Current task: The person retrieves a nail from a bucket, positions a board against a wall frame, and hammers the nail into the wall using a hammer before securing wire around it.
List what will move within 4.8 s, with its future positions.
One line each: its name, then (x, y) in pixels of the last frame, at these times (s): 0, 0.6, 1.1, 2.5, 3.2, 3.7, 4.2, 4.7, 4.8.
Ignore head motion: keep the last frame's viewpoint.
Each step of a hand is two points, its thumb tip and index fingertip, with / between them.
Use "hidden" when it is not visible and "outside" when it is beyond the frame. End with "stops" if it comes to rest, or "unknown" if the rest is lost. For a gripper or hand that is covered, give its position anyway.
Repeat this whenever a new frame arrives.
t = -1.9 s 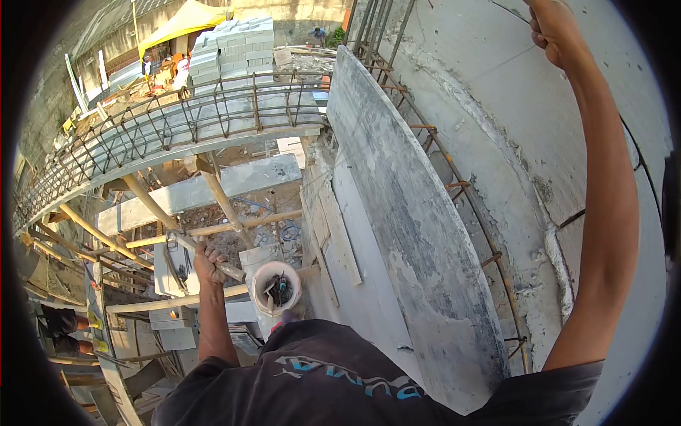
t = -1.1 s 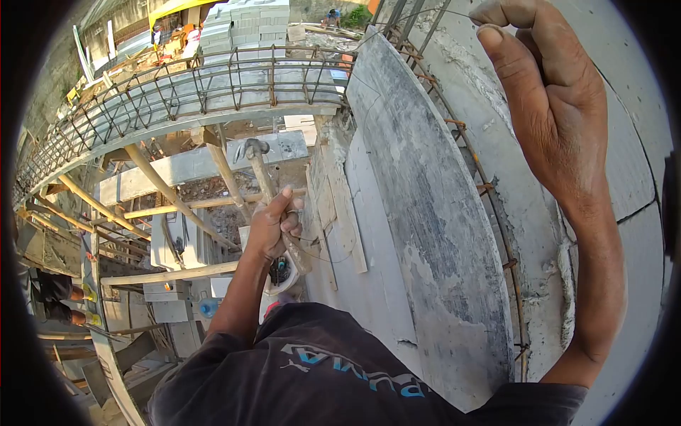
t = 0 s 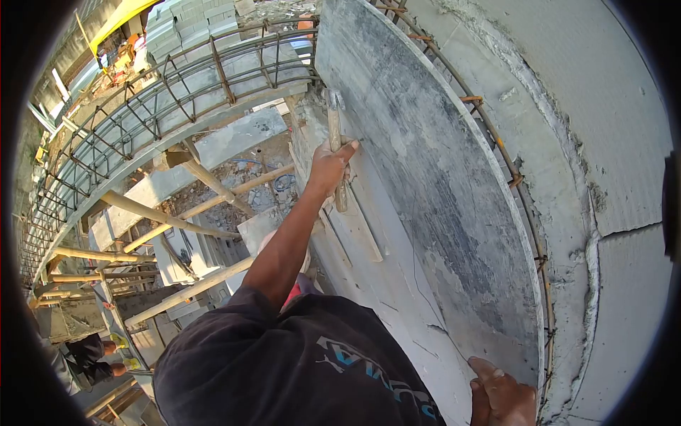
claw hammer with wooden handle: (336, 144) (323, 142) (322, 138) (342, 159) (329, 135) (340, 161) (292, 185) (268, 152) (305, 147)
thin tie wire: (415, 266) (397, 256) (397, 244) (367, 178) (361, 166) (366, 181) (346, 185) (335, 193) (345, 194)
left hand: (356, 144)/(352, 145) (341, 143)/(338, 148) (340, 143)/(337, 146) (364, 165)/(365, 165) (351, 136)/(347, 140) (365, 163)/(366, 162) (320, 187)/(322, 172) (296, 152)/(294, 145) (331, 150)/(328, 141)
right hand: (481, 385)/(476, 365) (359, 294)/(355, 288) (338, 285)/(347, 264) (357, 184)/(357, 189) (359, 187)/(354, 178) (344, 184)/(343, 168) (314, 133)/(321, 117) (366, 141)/(367, 123) (367, 146)/(369, 128)

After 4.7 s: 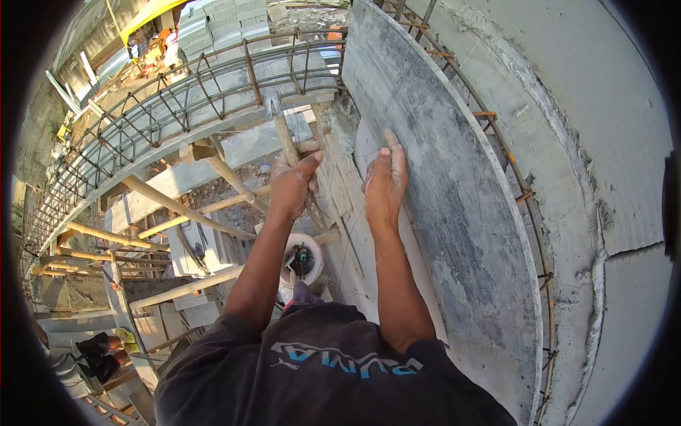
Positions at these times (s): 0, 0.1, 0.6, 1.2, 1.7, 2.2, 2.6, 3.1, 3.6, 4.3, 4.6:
claw hammer with wooden handle: (292, 152) (327, 152) (355, 159) (362, 157) (340, 156) (352, 161) (359, 176) (353, 165) (359, 165) (369, 177) (361, 176)
thin tie wire: (351, 197) (362, 199) (384, 187) (374, 185) (357, 173) (378, 150) (385, 149) (407, 141) (470, 265) (520, 65) (505, 90)
left hand: (318, 155)/(317, 149) (351, 156)/(349, 148) (379, 163)/(374, 161) (389, 165)/(378, 161) (365, 155)/(356, 153) (367, 165)/(378, 171) (374, 166)/(376, 172) (373, 160)/(373, 159) (377, 153)/(379, 153) (378, 151)/(380, 161) (375, 156)/(374, 163)
right hand: (385, 150)/(387, 133) (385, 154)/(388, 138) (386, 201)/(389, 186) (348, 206)/(349, 191) (352, 206)/(355, 188) (364, 170)/(368, 165) (390, 158)/(384, 154) (418, 155)/(406, 153) (489, 315)/(499, 292) (582, 20)/(598, 28) (571, 67)/(580, 73)

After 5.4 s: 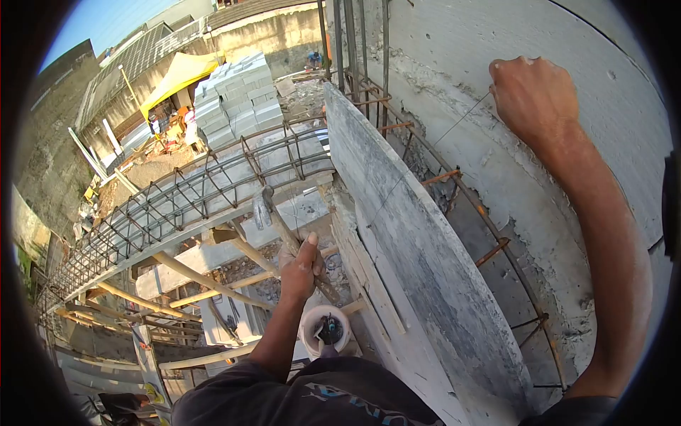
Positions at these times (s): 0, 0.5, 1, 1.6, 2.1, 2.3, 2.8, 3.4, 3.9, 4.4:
claw hammer with wooden handle: (293, 243) (295, 237) (310, 231) (255, 267) (250, 359) (258, 383) (286, 409) (273, 392) (278, 411) (321, 412)
thin tie wire: (442, 138) (428, 112) (424, 108) (424, 133) (413, 119) (387, 147) (386, 145) (386, 145) hidden hidden
left hand: (314, 237)/(311, 246) (312, 229)/(307, 242) (324, 218)/(320, 235) (268, 253)/(271, 268) (258, 347)/(263, 357) (265, 371)/(269, 377) (293, 403)/(292, 404) (281, 388)/(280, 390) (283, 405)/(285, 409) (325, 405)/(327, 412)
right hand: (516, 85)/(516, 88) (504, 94)/(509, 101) (522, 99)/(525, 106) (504, 92)/(513, 95) (501, 100)/(510, 88) (488, 108)/(503, 82) (380, 103)/(366, 37) (210, 320)/(216, 308) (336, 345)/(342, 346) (339, 339)/(341, 337)

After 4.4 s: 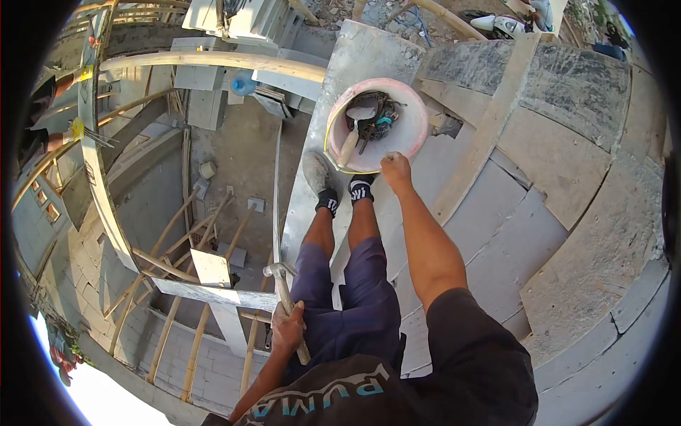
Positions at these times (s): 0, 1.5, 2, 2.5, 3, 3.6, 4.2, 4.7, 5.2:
claw hammer with wooden handle: (289, 309) (288, 292) (288, 293) (285, 296) (274, 294) (262, 281) (267, 267) (276, 272) (354, 356)
pink bucket with tools: (376, 126) (376, 126) (376, 126) (376, 125) (403, 148) (405, 233) (345, 257) (357, 258) hidden
rusty nail: hidden hidden (388, 136) (413, 148) (447, 166) (403, 257) hidden hidden (526, 339)
left hand: (301, 303)/(297, 312) (301, 292)/(296, 300) (301, 290)/(296, 298) (297, 291)/(293, 299) (289, 291)/(283, 296) (278, 278)/(270, 282) (282, 264)/(271, 270) (294, 275)/(282, 279) (391, 366)/(376, 321)
right hand: (384, 159)/(387, 156) (380, 130)/(378, 131) (386, 141)/(379, 142) (353, 163)/(349, 164) (440, 175)/(435, 178) (407, 259)/(404, 259) (338, 274)/(334, 271) (358, 275)/(354, 275) (510, 364)/(491, 360)

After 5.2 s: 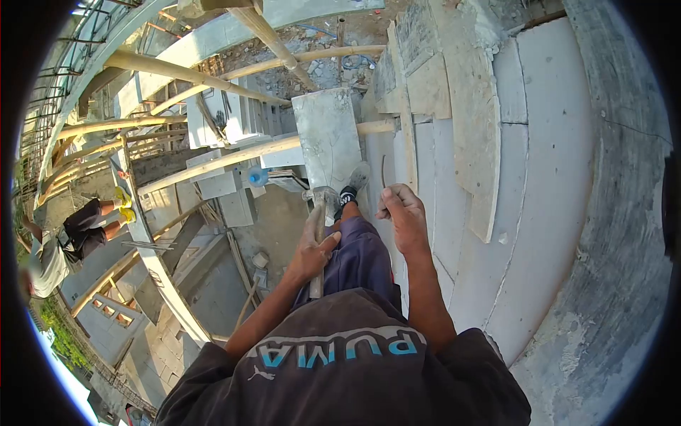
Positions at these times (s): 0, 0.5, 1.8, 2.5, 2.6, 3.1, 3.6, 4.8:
claw hammer with wooden handle: (318, 236) (351, 212) (453, 175) hidden hidden hidden hidden hidden
rusty nail: (383, 173) (383, 215) (457, 134) hidden hidden hidden hidden hidden
left hand: (336, 233)/(327, 219) (371, 204)/(374, 214) (471, 147)/(473, 158) unknown
right hand: (387, 192)/(380, 199) (403, 232)/(416, 241) unknown

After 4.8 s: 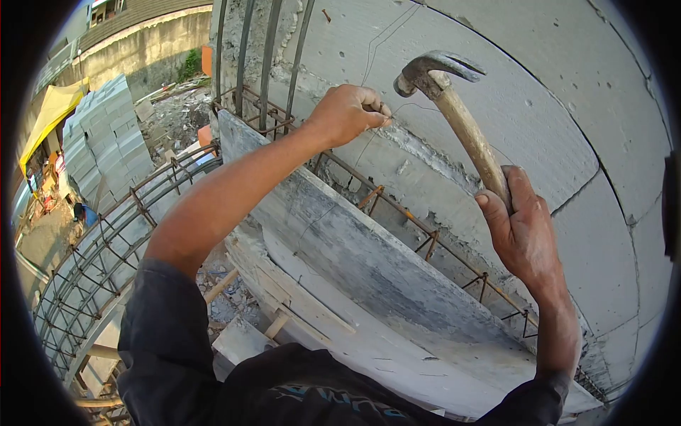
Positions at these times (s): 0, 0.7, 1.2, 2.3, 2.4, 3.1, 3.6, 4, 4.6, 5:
claw hammer with wooden handle: (468, 133) (437, 130) (432, 139) (498, 135) (494, 131) (441, 126) (455, 117) (482, 91) (430, 161) (418, 144)
left hand: (387, 123)/(381, 119) (390, 125)/(377, 119) (384, 126)/(376, 118) (389, 116)/(383, 113) (389, 118)/(383, 114) (391, 121)/(376, 112) (387, 118)/(382, 111) (383, 123)/(381, 115) (365, 118)/(369, 111) (363, 119)/(371, 112)
right hand: (480, 197)/(496, 182) (459, 183)/(476, 170) (461, 188)/(475, 172) (507, 195)/(522, 181) (504, 196)/(519, 181) (473, 180)/(488, 168) (466, 175)/(481, 165) (482, 170)/(496, 146) (464, 182)/(480, 163) (463, 194)/(479, 174)

